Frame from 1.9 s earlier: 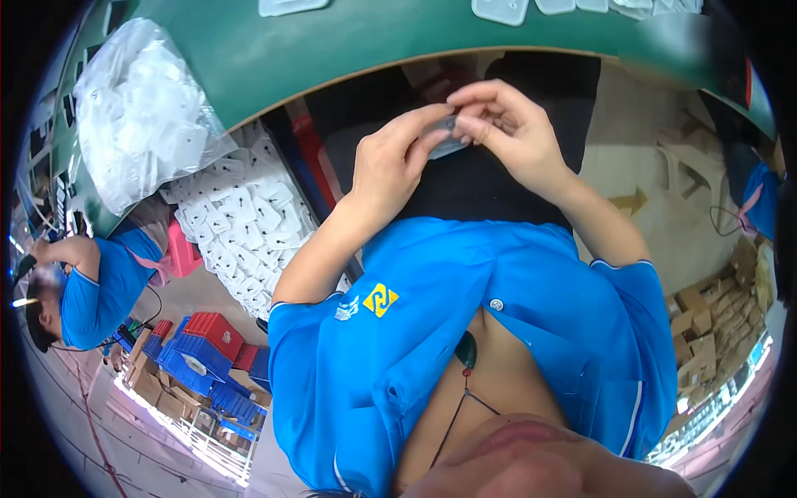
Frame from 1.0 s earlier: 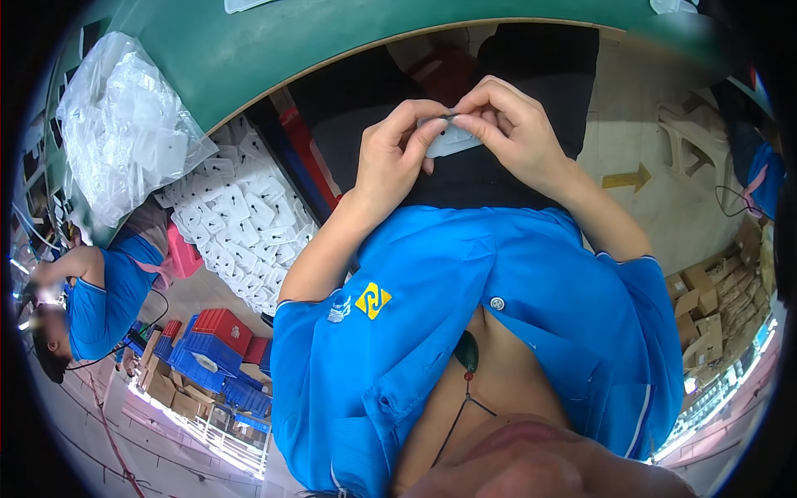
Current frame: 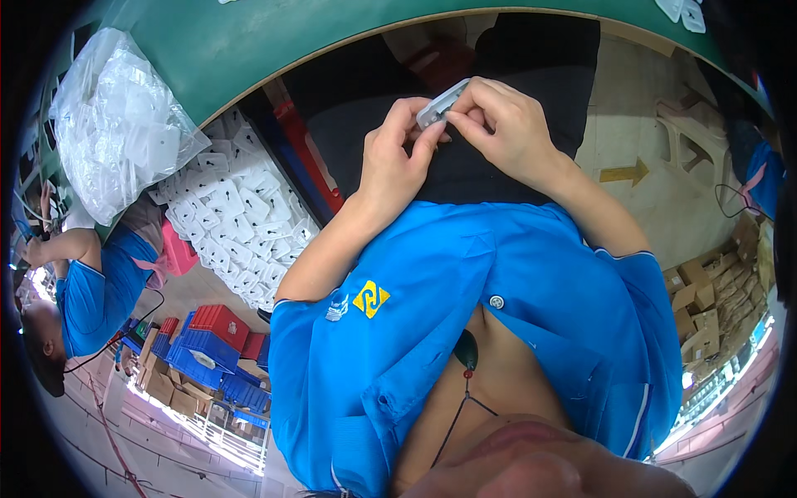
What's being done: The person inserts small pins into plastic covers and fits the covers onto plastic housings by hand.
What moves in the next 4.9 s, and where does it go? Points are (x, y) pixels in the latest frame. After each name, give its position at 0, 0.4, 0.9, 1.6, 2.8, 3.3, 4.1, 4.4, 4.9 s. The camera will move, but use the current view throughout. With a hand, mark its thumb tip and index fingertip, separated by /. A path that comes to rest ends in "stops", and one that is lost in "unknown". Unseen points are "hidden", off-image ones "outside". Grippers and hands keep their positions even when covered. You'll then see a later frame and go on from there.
translucent white plastic cover: (443, 102) (446, 105) (456, 118) hidden hidden hidden hidden hidden hidden
translucent white plastic cover: hidden hidden hidden hidden hidden hidden (113, 59) (407, 91) (444, 111)
small black pin: hidden hidden hidden hidden hidden hidden hidden (455, 66) (449, 92)
left hand: (439, 125)/(435, 109) (442, 121)/(437, 109) (446, 132)/(445, 118) outside (112, 59)/(104, 54) (132, 61)/(125, 64) (115, 59)/(100, 57) (381, 95)/(397, 64) (438, 120)/(444, 110)
right hand: (455, 117)/(472, 116) (462, 115)/(477, 104) (461, 127)/(464, 112) (707, 29)/(691, 7) unknown

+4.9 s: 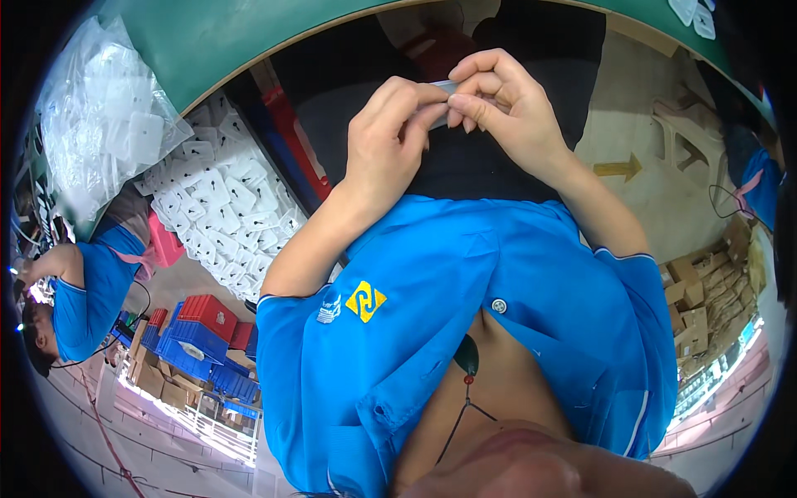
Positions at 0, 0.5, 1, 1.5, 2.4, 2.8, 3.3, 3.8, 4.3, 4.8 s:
translucent white plastic cover: (441, 100) (438, 106) (443, 89) (442, 93) (410, 45) (334, 3) outside outside stops
small black pin: (450, 79) (443, 99) (441, 96) (441, 101) (396, 46) hidden hidden hidden outside outside
left hand: (437, 108)/(443, 98) (432, 107)/(436, 103) (433, 113)/(429, 79) (436, 111)/(428, 89) (349, 54)/(338, 26) unknown
right hand: (456, 101)/(453, 80) (453, 105)/(457, 99) (457, 105)/(469, 102) (449, 113)/(469, 109) (467, 92)/(474, 60) unknown

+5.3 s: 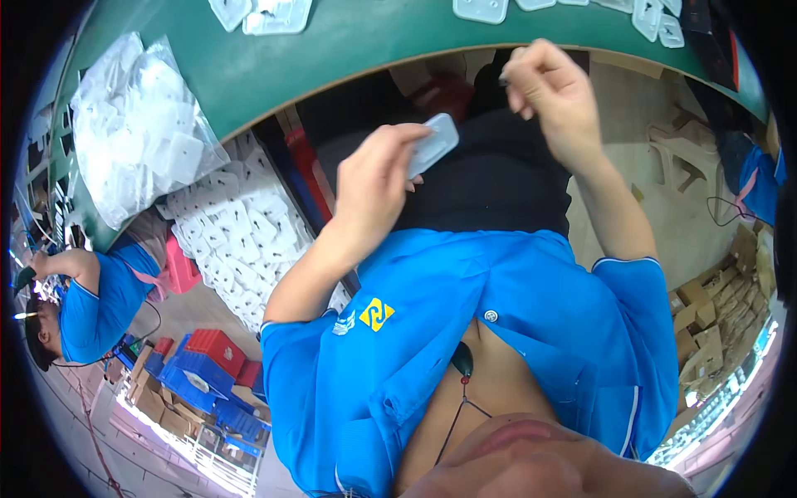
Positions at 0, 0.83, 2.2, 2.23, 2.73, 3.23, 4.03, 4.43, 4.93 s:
translucent white plastic cover: (430, 146) (452, 155) (456, 144) (455, 144) (451, 140) (454, 145) (432, 122) stops
small black pin: (503, 81) (447, 128) (452, 155) (451, 156) (447, 146) (449, 148) (432, 128) (431, 124) (435, 129)
left hand: (413, 144)/(426, 134) (442, 136)/(449, 131) (442, 162)/(441, 145) (442, 162)/(442, 144) (447, 155)/(442, 135) (444, 149)/(444, 135) unknown
right hand: (508, 67)/(511, 80) (459, 136)/(462, 127) (464, 158)/(477, 155) (463, 159)/(476, 156) (456, 153)/(473, 151) (461, 152)/(468, 132) (460, 144)/(447, 129) stops

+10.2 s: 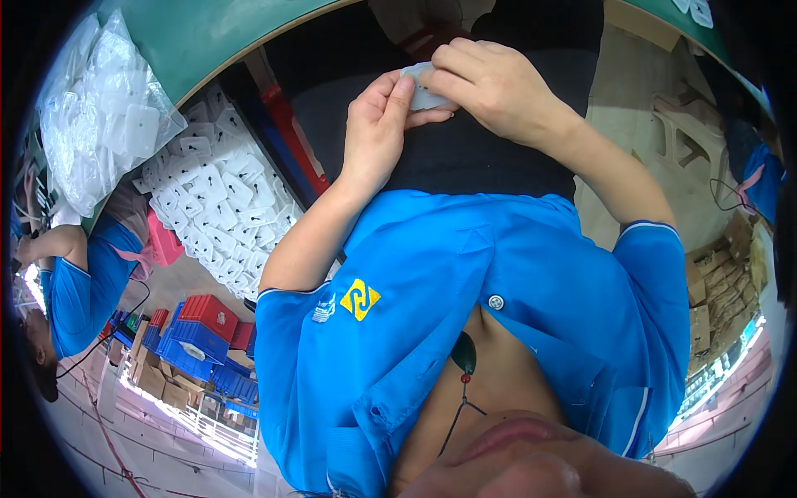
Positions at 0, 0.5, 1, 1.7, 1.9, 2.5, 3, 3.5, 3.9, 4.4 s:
translucent white plastic cover: (426, 87) (429, 84) (438, 92) (437, 97) (437, 98) (421, 77) (425, 69) (421, 76) (428, 84) (360, 17)
small black pin: (427, 77) (430, 79) (430, 76) (424, 74) (421, 74) (421, 81) (422, 77) (419, 81) (397, 57) (351, 10)
left hand: (405, 76)/(428, 73) (407, 73)/(427, 68) (428, 87)/(427, 67) (419, 83)/(423, 69) (418, 82)/(420, 65) (399, 73)/(406, 62) (418, 81)/(414, 67) (408, 80)/(402, 67) (417, 90)/(415, 74) (293, 26)/(307, 2)
right hand: (446, 94)/(435, 80) (445, 76)/(443, 69) (442, 72)/(431, 59) (441, 77)/(444, 74) (437, 82)/(441, 76) (438, 88)/(451, 83) (431, 82)/(444, 83) (431, 75)/(445, 51) (435, 90)/(451, 76) (401, 44)/(411, 35)

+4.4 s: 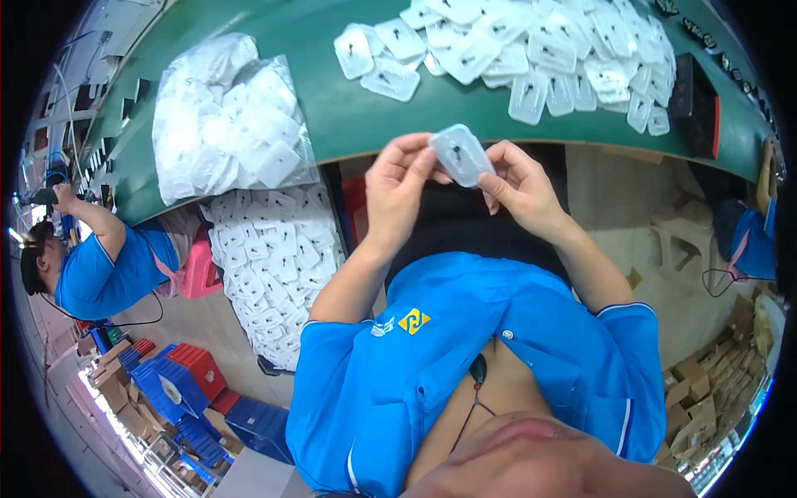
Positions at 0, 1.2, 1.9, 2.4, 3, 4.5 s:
translucent white plastic cover: (461, 156) (311, 12) hidden hidden hidden outside
small black pin: (457, 151) (319, 17) hidden hidden hidden hidden
black plastic housing: hidden outside (307, 6) (303, 9) (305, 9) outside
left hand: (428, 149)/(433, 136) (316, 38)/(298, 6) (294, 34)/(288, 7) (299, 42)/(302, 8) (316, 38)/(304, 7) (368, 55)/(330, 38)
right hand: (479, 176)/(481, 172) outside (326, 4)/outside (323, 9)/(308, 2) (327, 8)/(309, 4) outside

